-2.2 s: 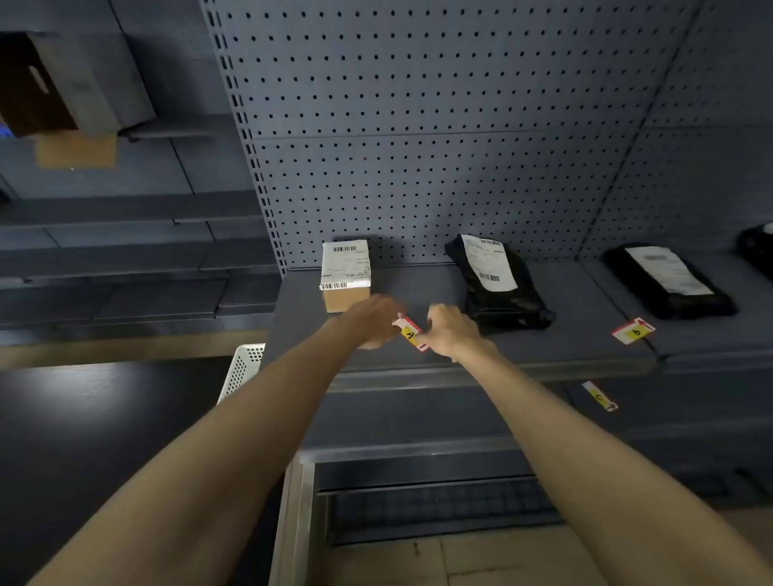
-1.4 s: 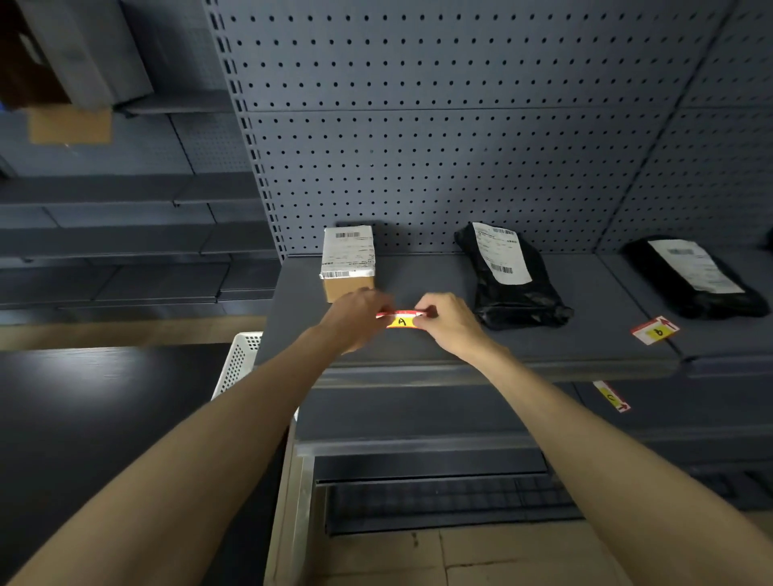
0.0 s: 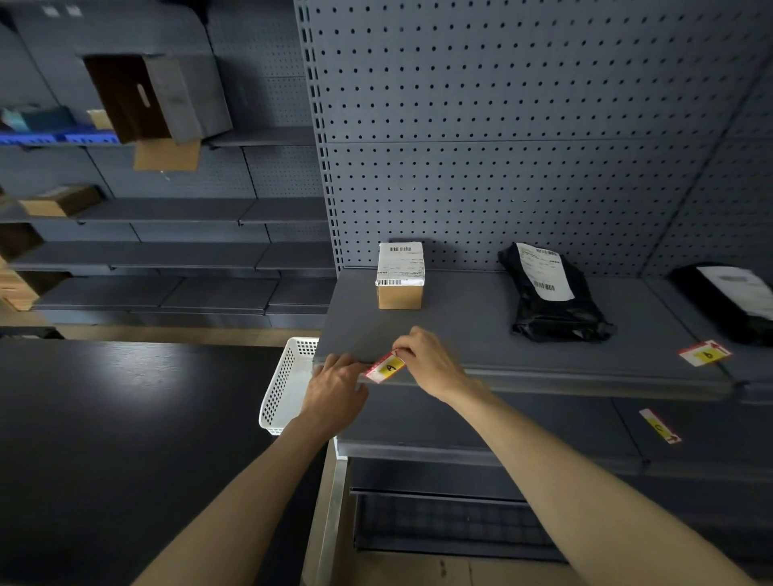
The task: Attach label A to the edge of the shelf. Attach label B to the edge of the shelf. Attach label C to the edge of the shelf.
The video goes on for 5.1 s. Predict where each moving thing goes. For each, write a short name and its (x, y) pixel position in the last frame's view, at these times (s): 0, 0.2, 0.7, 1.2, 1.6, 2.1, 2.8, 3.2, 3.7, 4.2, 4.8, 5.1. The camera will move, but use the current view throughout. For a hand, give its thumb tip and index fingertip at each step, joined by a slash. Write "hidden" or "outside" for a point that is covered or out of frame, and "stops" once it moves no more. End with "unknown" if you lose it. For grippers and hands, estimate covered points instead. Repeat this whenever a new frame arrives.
red and yellow label B: (704, 353) (704, 353) (704, 353) (697, 353) (683, 352) (658, 347) (592, 368) (581, 377) (596, 374) stops
red and yellow label C: (659, 425) (659, 425) (659, 425) (659, 425) (659, 425) (659, 425) (659, 425) (659, 425) (659, 425) (659, 425) (664, 426) (642, 418)
left hand: (364, 381)/(369, 364) (374, 372)/(374, 355) (555, 346)/(547, 338) (699, 350)/(686, 340) (708, 357)/(675, 342) (663, 348)/(662, 341) (557, 386)/(557, 370) (557, 395)/(558, 380) (608, 395)/(598, 397) outside/(768, 434) (678, 431)/(671, 424) (657, 432)/(656, 412)
right hand: (399, 346)/(394, 352) (413, 348)/(418, 344) (641, 362)/(649, 371) (738, 345)/(741, 344) (717, 358)/(711, 347) (699, 341)/(693, 337) (623, 358)/(614, 359) (605, 357)/(594, 368) (649, 376)/(661, 376) outside (689, 441)/(701, 444) (664, 440)/(672, 433)

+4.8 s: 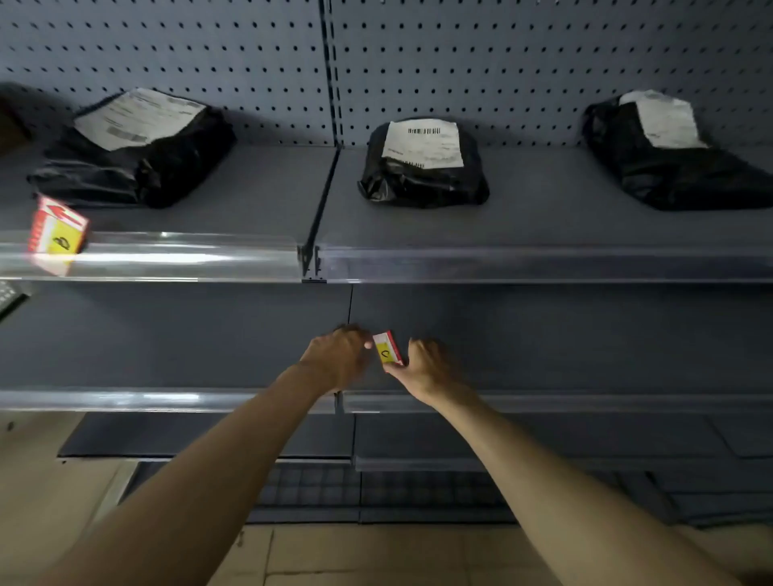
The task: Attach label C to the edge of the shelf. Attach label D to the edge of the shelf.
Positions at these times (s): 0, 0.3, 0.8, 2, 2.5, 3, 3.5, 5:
red and yellow label C: (386, 349) (385, 347) (396, 371) (452, 221) (456, 217) (447, 232) (484, 223) (484, 223)
left hand: (368, 349)/(372, 342) (371, 357)/(379, 332) (382, 359)/(380, 361) (395, 269)/(408, 236) (398, 281)/(402, 262) (396, 269)/(408, 243) (477, 198)/(463, 195) outside
right hand: (383, 362)/(406, 367) (385, 367)/(404, 359) (412, 369)/(407, 370) (486, 197)/(473, 203) (490, 197)/(478, 203) (478, 201)/(463, 216) (603, 156)/(605, 168) outside

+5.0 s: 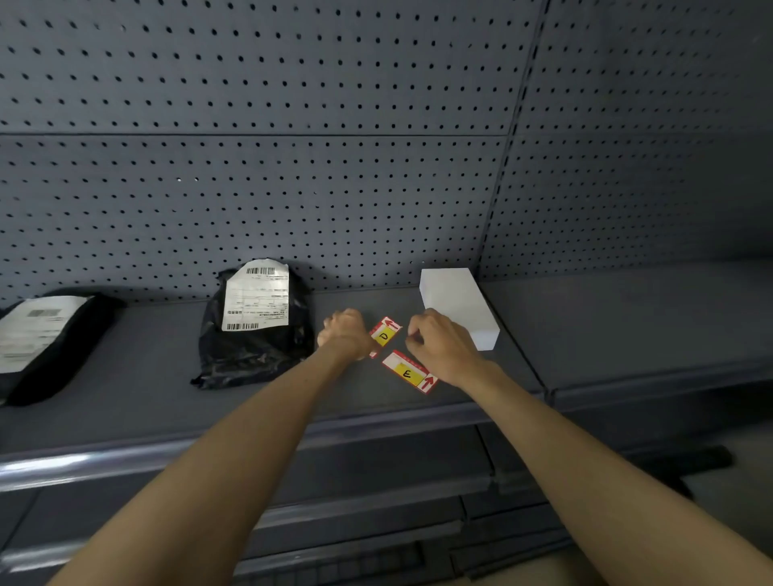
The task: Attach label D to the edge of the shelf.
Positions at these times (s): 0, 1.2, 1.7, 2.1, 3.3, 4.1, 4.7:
red and yellow label D: (383, 333) (235, 423) (234, 431) (227, 435) (227, 426) (230, 439) hidden
left hand: (377, 352)/(351, 330) (185, 473)/(199, 438) (188, 482)/(201, 440) (179, 491)/(193, 445) (172, 486)/(197, 442) (174, 477)/(197, 446) (248, 407)/(251, 398)
right hand: (408, 334)/(413, 338) (263, 405)/(258, 414) (257, 413)/(255, 420) (253, 415)/(248, 426) (252, 407)/(244, 413) (251, 413)/(248, 425) (360, 397)/(366, 400)

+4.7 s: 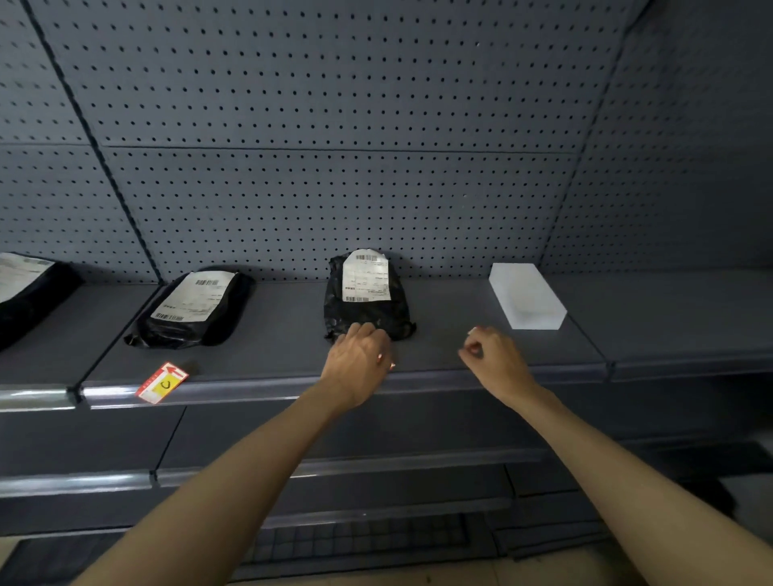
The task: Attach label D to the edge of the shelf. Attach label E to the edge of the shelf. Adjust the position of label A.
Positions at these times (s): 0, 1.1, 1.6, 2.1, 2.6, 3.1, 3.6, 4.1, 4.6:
red and yellow label E: hidden (504, 332) (599, 354) (611, 355) (599, 357) (580, 368) (582, 367) (582, 367) hidden
left hand: (384, 350)/(383, 346) (492, 331)/(487, 330) (543, 373)/(540, 368) (555, 390)/(543, 370) (554, 390)/(544, 369) (553, 391)/(544, 373) (531, 359)/(518, 356) (315, 354)/(299, 359) outside
right hand: (462, 352)/(467, 355) (514, 335)/(511, 330) (614, 348)/(607, 346) (625, 350)/(619, 350) (611, 350)/(606, 351) (586, 352)/(581, 358) (578, 341)/(578, 336) (367, 348)/(387, 345) outside

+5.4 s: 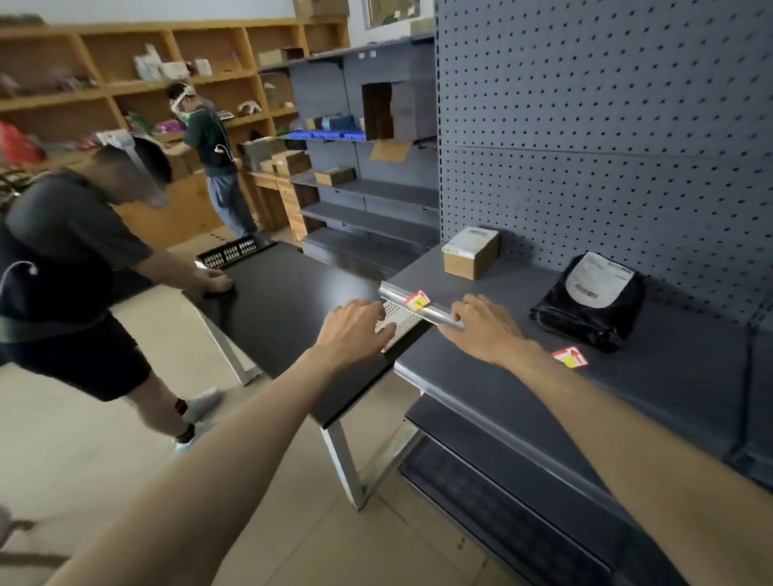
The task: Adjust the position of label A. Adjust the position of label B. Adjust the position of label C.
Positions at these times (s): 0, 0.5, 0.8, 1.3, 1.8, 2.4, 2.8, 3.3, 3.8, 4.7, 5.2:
red and yellow label A: (417, 301) (417, 301) (412, 300) (424, 308) stops
red and yellow label B: (569, 358) (569, 358) (569, 358) (569, 358) (569, 358) (569, 358) (558, 363) (561, 365) (555, 367) stops
left hand: (392, 320)/(382, 319) (389, 295)/(390, 293) (399, 294)/(401, 290) (410, 296)/(409, 299) (412, 292)/(412, 298) (459, 314)/(458, 314) (525, 345)/(527, 346) (544, 352)/(540, 353) (525, 347)/(532, 345) (723, 406)/(710, 404) outside
right hand: (441, 323)/(458, 326) (421, 294)/(432, 291) (414, 288)/(417, 288) (429, 293)/(429, 299) (435, 304)/(434, 310) (493, 326)/(499, 328) (567, 358)/(574, 354) (575, 351)/(578, 345) (582, 365)/(580, 369) outside outside

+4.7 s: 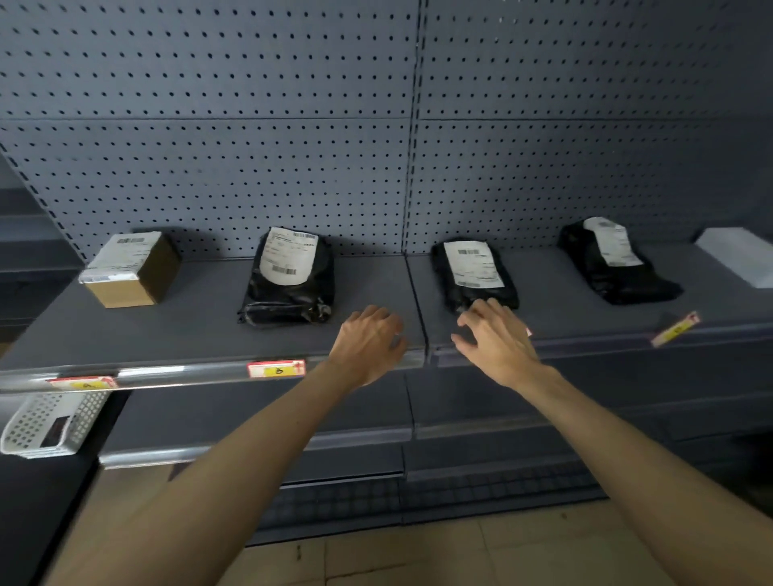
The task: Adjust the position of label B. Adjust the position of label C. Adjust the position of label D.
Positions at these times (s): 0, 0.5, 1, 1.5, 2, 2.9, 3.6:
red and yellow label D: (675, 329) (675, 329) (675, 329) (675, 329) (684, 334) (688, 342) (740, 340)
left hand: (399, 335)/(392, 336) (482, 351)/(474, 343) (469, 353)/(475, 346) (512, 334)/(498, 328) (636, 324)/(619, 322) (660, 335)/(653, 334) outside
right hand: (454, 334)/(463, 322) (520, 334)/(514, 326) (523, 344)/(521, 346) (557, 333)/(561, 322) (693, 321)/(691, 308) (705, 335)/(702, 333) outside

